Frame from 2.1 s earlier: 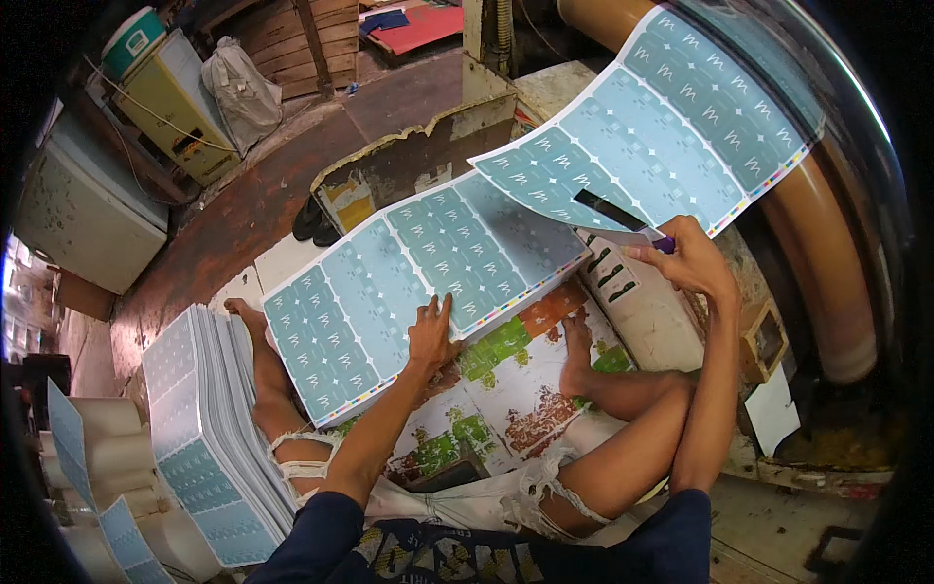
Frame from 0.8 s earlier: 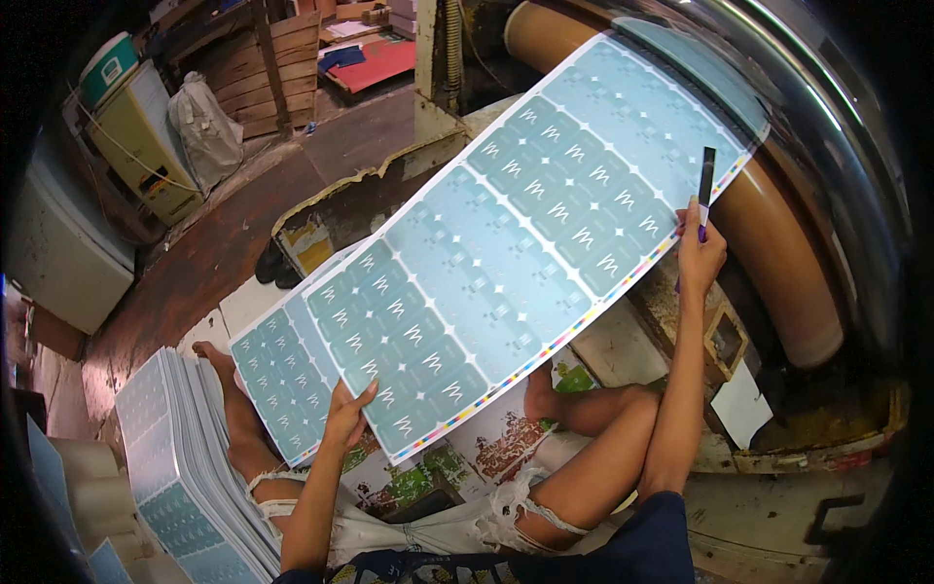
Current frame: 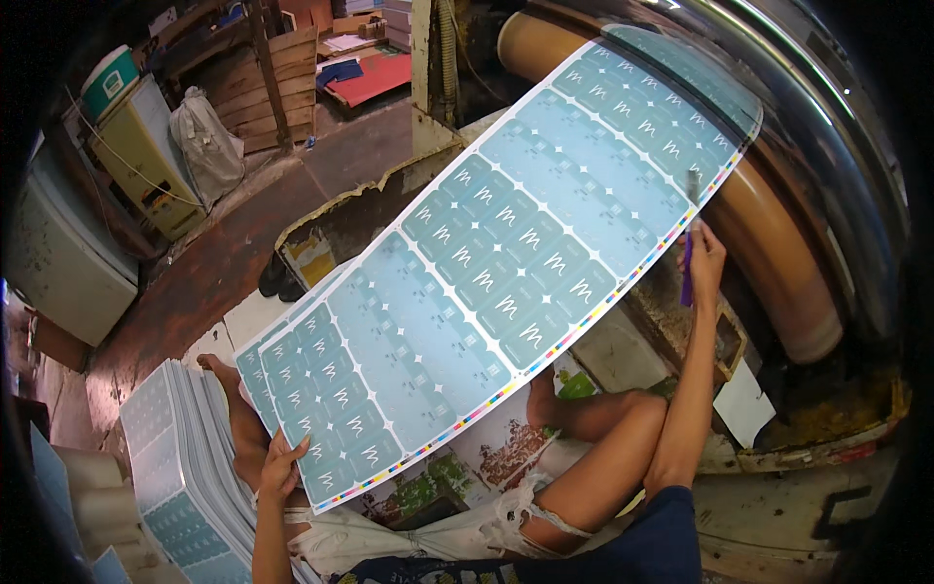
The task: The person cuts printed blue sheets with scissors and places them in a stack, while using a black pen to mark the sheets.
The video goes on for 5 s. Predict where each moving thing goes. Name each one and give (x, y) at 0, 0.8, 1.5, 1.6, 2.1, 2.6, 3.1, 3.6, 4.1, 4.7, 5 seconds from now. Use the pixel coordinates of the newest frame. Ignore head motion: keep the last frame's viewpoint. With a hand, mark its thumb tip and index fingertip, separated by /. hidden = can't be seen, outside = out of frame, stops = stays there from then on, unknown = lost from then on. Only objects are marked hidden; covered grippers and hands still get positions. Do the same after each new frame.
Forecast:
purple-handled knife: (690, 231) (630, 262) (556, 283) (542, 275) (492, 324) (455, 377) (497, 317) (676, 233) (711, 236) (668, 268) (600, 278)
printed blue sheet: (457, 299) (355, 367) (332, 371) (323, 364) (247, 401) (247, 401) (247, 401) (247, 401) (247, 401) hidden hidden
printed blue sheet: (657, 105) (607, 173) (565, 204) (548, 200) (514, 233) (517, 249) (505, 257) (494, 274) (466, 292) (392, 353) (353, 374)
printed blue sheet: hidden hidden hidden hidden hidden hidden hidden hidden (656, 116) (656, 116) (588, 184)
left hand: (311, 444)/(302, 417) (217, 476)/(208, 456) (241, 437)/(233, 422) (241, 439)/(226, 423) (387, 427)/(375, 386) (390, 361)/(423, 356) (365, 397)/(363, 382) (341, 413)/(336, 396) (303, 430)/(295, 408) (247, 465)/(241, 443) (225, 474)/(217, 457)
right hand: (696, 223)/(689, 216) (650, 290)/(634, 253) (576, 311)/(561, 289) (555, 305)/(544, 284) (501, 356)/(534, 361) (478, 401)/(512, 393) (507, 351)/(516, 349) (668, 235)/(661, 246) (715, 226)/(717, 219) (673, 265)/(685, 222) (625, 312)/(607, 269)

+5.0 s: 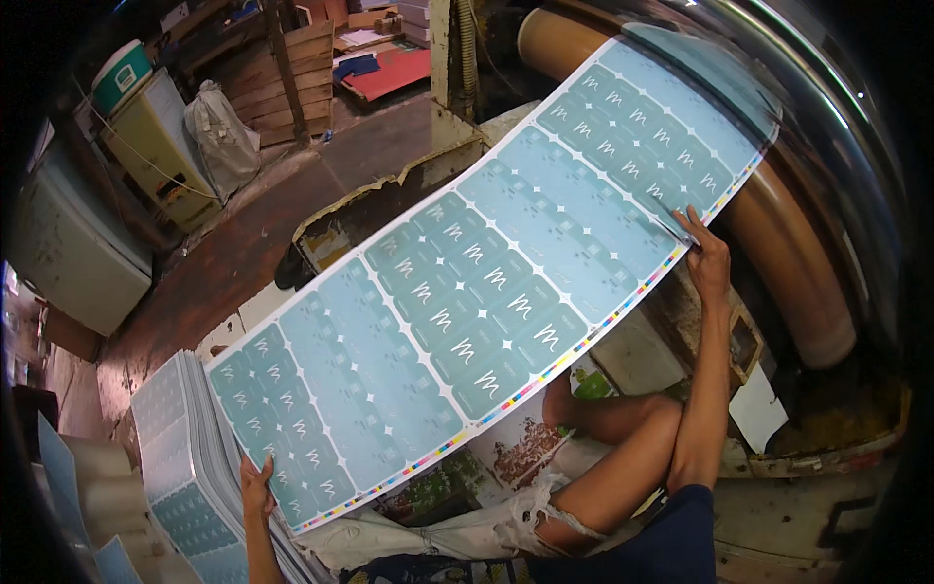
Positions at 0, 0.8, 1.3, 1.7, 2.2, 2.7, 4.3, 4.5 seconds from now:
purple-handled knife: (674, 219) (646, 221) (619, 235) (588, 260) (534, 336) (706, 179) (735, 232) (671, 241)
printed blue sheet: (416, 336) (406, 326) (406, 318) (406, 318) (406, 318) (406, 318) hidden hidden
printed blue sheet: (649, 131) (654, 143) (647, 148) (648, 160) (620, 202) (588, 212) (457, 322) (438, 339)
left hand: (271, 457)/(262, 438) (284, 414)/(274, 400) (445, 387)/(421, 347) (466, 375)/(438, 333) (493, 324)/(487, 314) (447, 362)/(444, 350) (293, 466)/(286, 444) (280, 472)/(272, 451)
right hand: (699, 254)/(681, 209) (667, 244)/(651, 224) (628, 262)/(644, 269) (606, 284)/(632, 286) (568, 367)/(574, 346) (698, 187)/(695, 194) (729, 231)/(743, 196) (703, 252)/(689, 205)

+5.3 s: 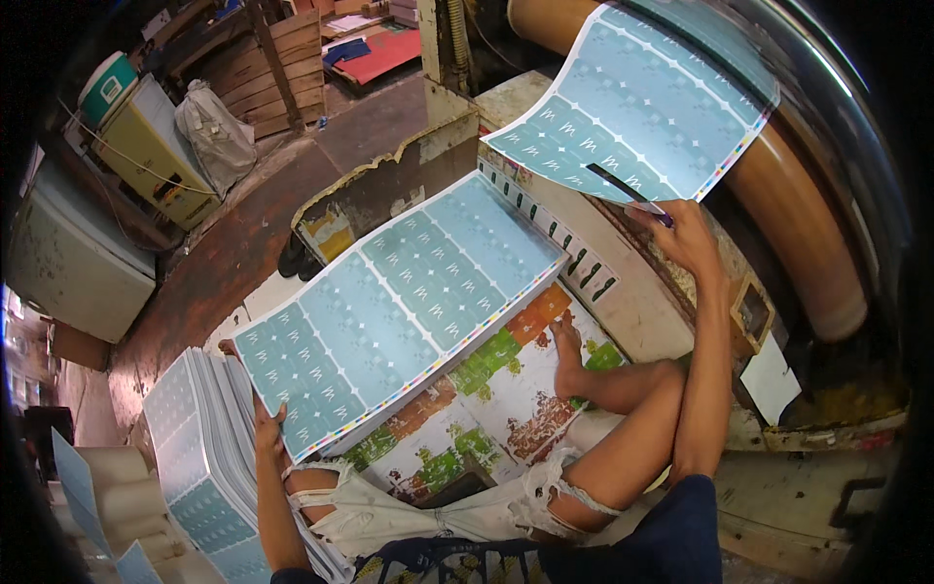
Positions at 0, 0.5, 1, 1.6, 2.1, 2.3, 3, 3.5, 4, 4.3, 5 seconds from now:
purple-handled knife: (630, 194) (602, 199) (534, 268) (555, 264) (724, 132) (764, 125) (748, 188) (703, 163) (675, 171) (665, 168) (635, 186)
printed blue sheet: (401, 304) (396, 295) (368, 286) (368, 286) (368, 286) (368, 286) (368, 286) hidden hidden hidden hidden
printed blue sheet: (645, 114) (637, 112) (612, 131) (613, 135) (594, 154) (595, 153) (470, 272) (443, 289) (397, 298) (413, 277) (420, 273)
printed blue sheet: hidden hidden hidden hidden hidden (718, 23) (718, 23) (671, 81) (657, 89) (664, 90) (659, 100)
left hand: (287, 406)/(281, 393) (360, 434)/(294, 395) (402, 393)/(361, 355) (465, 313)/(453, 301) (454, 334)/(441, 325) (446, 327)/(426, 317) (329, 422)/(319, 401) (292, 440)/(281, 423) (274, 420)/(266, 406) (297, 387)/(273, 373) (381, 423)/(302, 376)
right hand: (645, 217)/(639, 201) (607, 224)/(617, 224) (556, 296)/(578, 287) (579, 282)/(603, 282) (728, 136)/(727, 130) (764, 125)/(763, 121) (725, 185)/(737, 174) (723, 192)/(710, 155) (693, 198)/(682, 176) (679, 193)/(673, 187) (653, 210)/(672, 223)

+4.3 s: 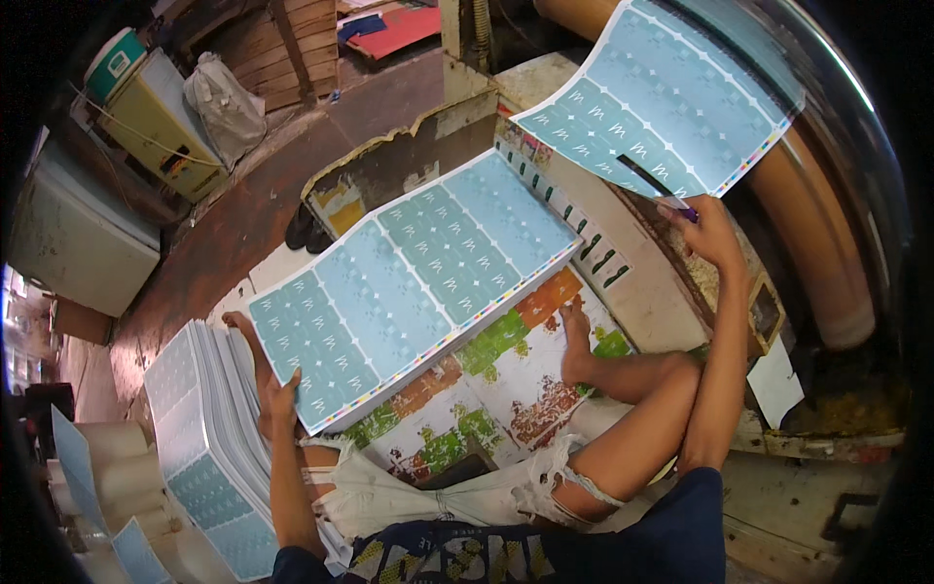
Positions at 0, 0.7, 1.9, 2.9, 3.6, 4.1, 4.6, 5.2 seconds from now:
purple-handled knife: (658, 187) (619, 209) (620, 168) (747, 196) (670, 212) (698, 162) (610, 203) (570, 244)
printed blue sheet: (413, 274) (418, 274) (306, 321) (306, 321) hidden hidden hidden hidden
printed blue sheet: (668, 102) (657, 118) (560, 185) (496, 247) (402, 295) (366, 312) (399, 296) (418, 282)
printed blue sheet: hidden hidden hidden (696, 59) (644, 147) (635, 120) (647, 142) (642, 159)
left hand: (303, 371)/(282, 357) (378, 407)/(308, 362) (423, 345)/(419, 331) (349, 392)/(351, 382) (273, 414)/(270, 403) (253, 444)/(249, 431) (282, 391)/(278, 381) (364, 413)/(304, 373)
right hand: (670, 213)/(666, 206) (633, 236)/(654, 248) (625, 194)/(627, 198) (748, 181)/(750, 173) (681, 217)/(675, 172) (724, 188)/(699, 158) (622, 228)/(633, 225) (590, 265)/(598, 261)

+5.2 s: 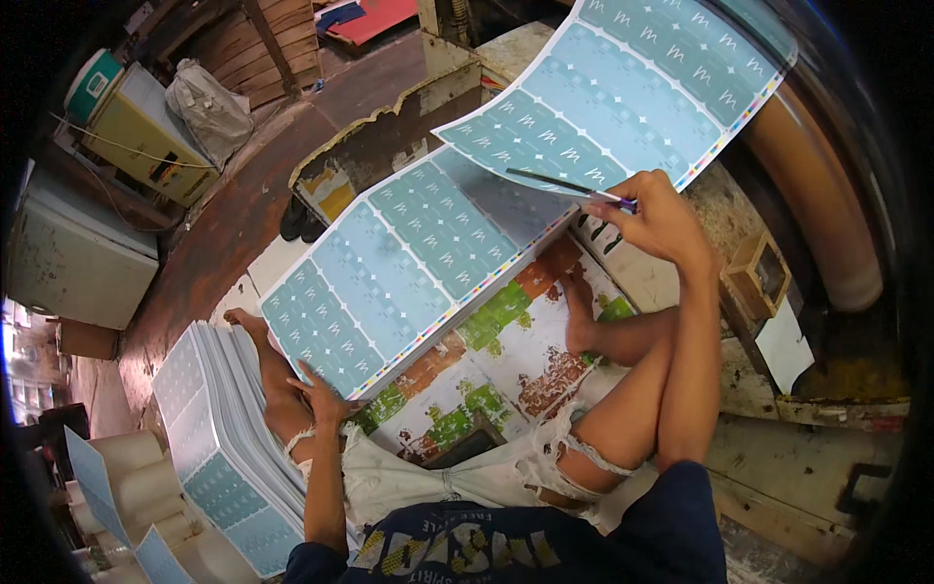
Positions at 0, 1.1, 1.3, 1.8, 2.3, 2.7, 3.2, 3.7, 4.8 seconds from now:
purple-handled knife: (574, 188) (509, 275) (601, 164) (766, 133) (763, 140) (732, 139) (784, 99) (792, 93) (779, 112)
printed blue sheet: (409, 255) (333, 312) (333, 312) (333, 312) hidden hidden hidden hidden hidden
printed blue sheet: (642, 95) (580, 140) (563, 157) (546, 174) (487, 222) (407, 267) (384, 265) (408, 244) (325, 236)
printed blue sheet: hidden hidden hidden (697, 12) (677, 31) (660, 42) (670, 47) (652, 82) (609, 85)
left hand: (362, 402)/(294, 364) (434, 330)/(436, 319) (426, 341)/(429, 332) (404, 360)/(408, 349) (337, 401)/(336, 381) (268, 432)/(265, 408) (264, 401)/(262, 389) (349, 393)/(290, 358) (468, 231)/(485, 221)
right hand: (599, 209)/(606, 206) (537, 283)/(530, 280) (630, 186)/(619, 183) (772, 123)/(761, 126) (744, 112)/(734, 122) (702, 128)/(704, 127) (781, 96)/(745, 70) (791, 110)/(742, 78) (794, 107)/(742, 76)

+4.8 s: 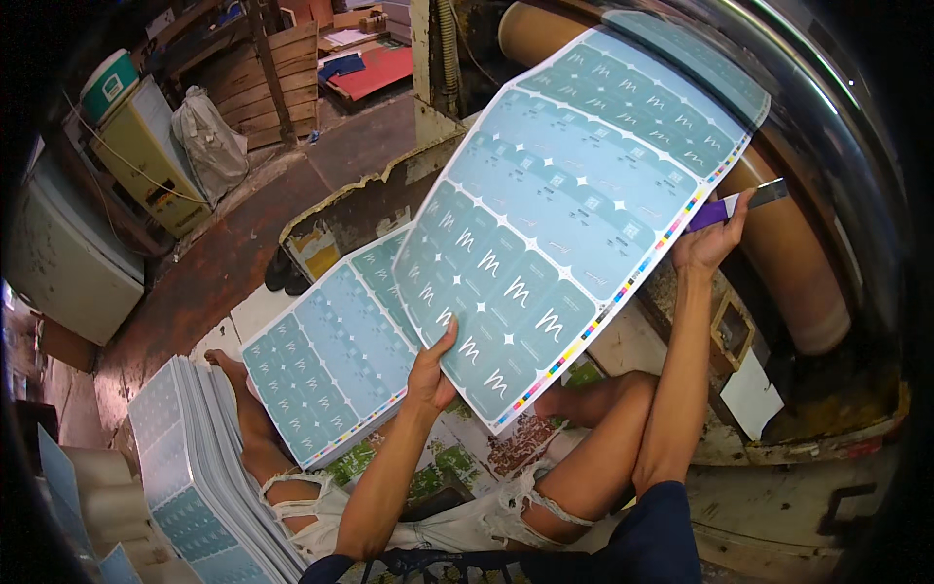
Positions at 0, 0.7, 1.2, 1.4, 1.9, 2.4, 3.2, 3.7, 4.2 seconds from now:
purple-handled knife: (737, 204) (738, 209) (757, 178) (752, 169) (724, 226) (658, 210) (599, 225) (530, 271) (459, 359)
printed blue sheet: (576, 190) (597, 170) (605, 162) (595, 174) (435, 320) (396, 321) (377, 337) (323, 370) (323, 370)
printed blue sheet: hidden hidden (699, 55) (699, 55) (699, 55) (642, 129) (620, 150) (583, 175) (555, 216)
left hand: (441, 322)/(458, 311) (431, 349)/(421, 337) (396, 357)/(384, 344) (381, 371)/(369, 356) (303, 431)/(298, 415) (262, 440)/(257, 424) (270, 417)/(261, 405) (365, 393)/(340, 364) (428, 371)/(417, 347)
right hand: (751, 199)/(705, 170) (764, 198)/(717, 191) (767, 164)/(750, 167) (756, 152)/(745, 157) (702, 229)/(718, 211) (675, 236)/(670, 204) (603, 250)/(618, 261) (547, 308)/(578, 311) (498, 382)/(519, 378)

